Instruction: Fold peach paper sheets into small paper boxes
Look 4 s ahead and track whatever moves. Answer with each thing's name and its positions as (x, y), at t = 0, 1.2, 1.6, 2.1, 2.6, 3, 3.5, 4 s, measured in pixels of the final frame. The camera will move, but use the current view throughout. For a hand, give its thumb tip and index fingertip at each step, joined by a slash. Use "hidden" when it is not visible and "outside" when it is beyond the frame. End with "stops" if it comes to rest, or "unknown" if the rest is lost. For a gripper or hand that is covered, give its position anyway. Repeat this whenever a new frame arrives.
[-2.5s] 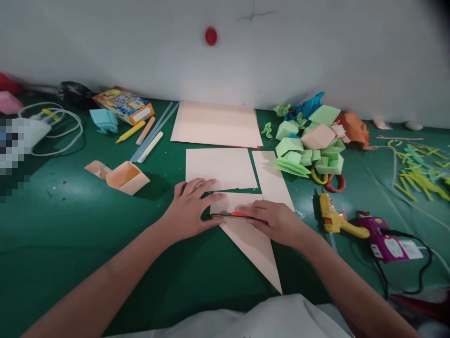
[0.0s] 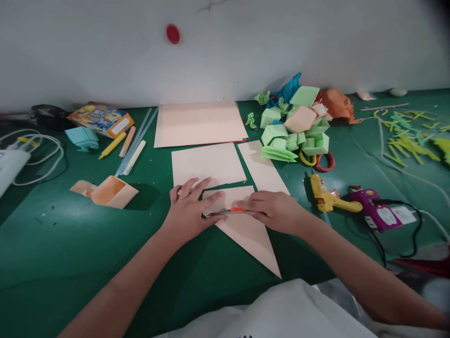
orange utility knife: (238, 210) (243, 208) (249, 207) (249, 208) (249, 209) (250, 209) (252, 207) (254, 207)
left hand: (222, 214)/(222, 196) (219, 213)/(221, 195) (219, 213)/(220, 196) (219, 212)/(220, 195) (237, 213)/(231, 188) (236, 213)/(230, 186) unknown
right hand: (251, 209)/(233, 204) (255, 208)/(238, 203) (259, 207)/(243, 201) (260, 209)/(244, 204) (261, 209)/(244, 204) (261, 209)/(244, 204) (265, 207)/(246, 202) (269, 207)/(252, 201)

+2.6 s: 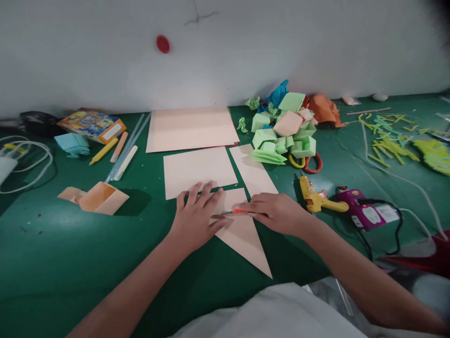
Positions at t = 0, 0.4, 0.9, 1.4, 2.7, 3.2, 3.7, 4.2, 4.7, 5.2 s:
orange utility knife: (240, 212) (241, 212) (243, 210) (245, 210) (257, 206) (260, 206) (263, 205) (265, 203) (269, 202) (273, 200)
right hand: (251, 211)/(235, 207) (252, 212)/(235, 207) (255, 210)/(238, 205) (259, 210)/(243, 205) (268, 207)/(252, 202) (271, 207)/(255, 201) (275, 206)/(259, 200) (277, 204)/(261, 199) (281, 202)/(265, 198) (287, 201)/(269, 197)

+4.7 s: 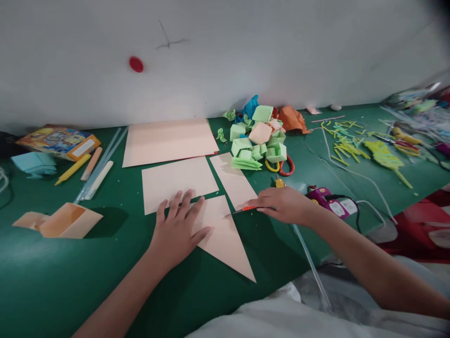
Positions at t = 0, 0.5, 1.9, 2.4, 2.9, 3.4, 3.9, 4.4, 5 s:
orange utility knife: (249, 208) (253, 206) (267, 201) (261, 193) (246, 192) (248, 185) (243, 184) (238, 185) (238, 192)
peach paper folded into a triangle: (221, 236) (221, 236) (218, 236) (216, 236) (215, 252) (210, 254) (207, 258) (207, 259) (199, 260)
left hand: (208, 225)/(203, 200) (207, 226)/(202, 200) (203, 226)/(204, 205) (207, 240)/(215, 225) (198, 240)/(214, 235) (196, 236)/(209, 227) (190, 231)/(190, 209) (191, 232)/(196, 210) (198, 247)/(207, 235)
right hand: (260, 207)/(245, 205) (265, 206)/(249, 204) (274, 215)/(272, 186) (264, 205)/(273, 177) (254, 200)/(251, 175) (251, 196)/(253, 174) (247, 203)/(232, 197) (246, 206)/(228, 201) (234, 213)/(225, 205)

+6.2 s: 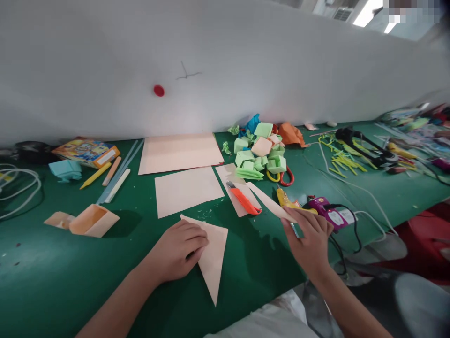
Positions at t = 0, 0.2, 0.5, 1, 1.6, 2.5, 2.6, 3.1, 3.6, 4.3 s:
peach paper folded into a triangle: (210, 252) (210, 247) (211, 247) (212, 248) (211, 247) (211, 248) (212, 247) (212, 247) (213, 248) (201, 228)
yellow hot glue gun: (290, 204) (290, 204) (290, 204) (290, 204) (285, 210) (280, 212) (285, 211) (292, 208) (286, 209) (286, 212)
left hand: (204, 245)/(209, 246) (203, 244)/(210, 243) (203, 242)/(210, 243) (203, 242)/(210, 243) (204, 240)/(211, 240) (203, 238)/(210, 242) (203, 238)/(210, 242) (203, 237)/(210, 239) (208, 254)/(213, 246) (218, 273)/(232, 239)
right hand: (284, 219)/(284, 210) (287, 218)/(286, 209) (280, 225)/(275, 213) (286, 225)/(296, 209) (292, 234)/(289, 220) (292, 219)/(284, 207) (297, 221)/(290, 207) (302, 218)/(297, 204) (299, 218)/(293, 204) (235, 233)/(226, 222)

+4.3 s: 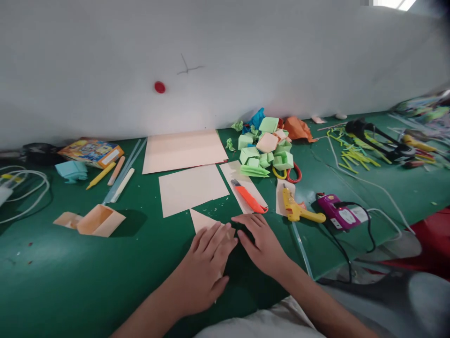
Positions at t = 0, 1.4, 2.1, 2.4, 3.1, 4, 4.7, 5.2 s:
peach paper folded into a triangle: (206, 227) (210, 216) (212, 221) (208, 230) (209, 234) (214, 233) stops
left hand: (225, 272)/(238, 238) (194, 224)/(185, 201) (189, 215)/(186, 203) (180, 217)/(190, 216) (202, 230)/(212, 222) (205, 237)/(213, 230) (207, 241)/(217, 223) (206, 240)/(217, 222)
right hand: (241, 232)/(231, 221) (238, 215)/(235, 207) (241, 213)/(238, 215) (242, 218)/(230, 221) (233, 242)/(217, 240) (232, 236)/(224, 238) (228, 244)/(218, 244) (229, 243)/(218, 243)

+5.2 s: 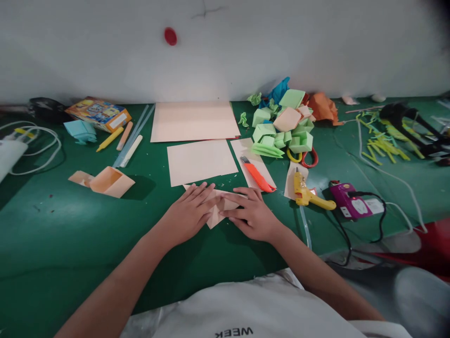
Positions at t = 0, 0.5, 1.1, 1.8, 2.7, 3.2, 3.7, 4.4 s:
rectangular peach paper sheet: (201, 161) (201, 161) (201, 161) (191, 162) stops
right hand: (232, 216)/(222, 215) (232, 218)/(221, 216) (231, 217)/(219, 216) (231, 217)/(220, 216) (230, 217)/(218, 216) (230, 217)/(219, 215) (229, 218)/(219, 215) (225, 214)/(221, 194)

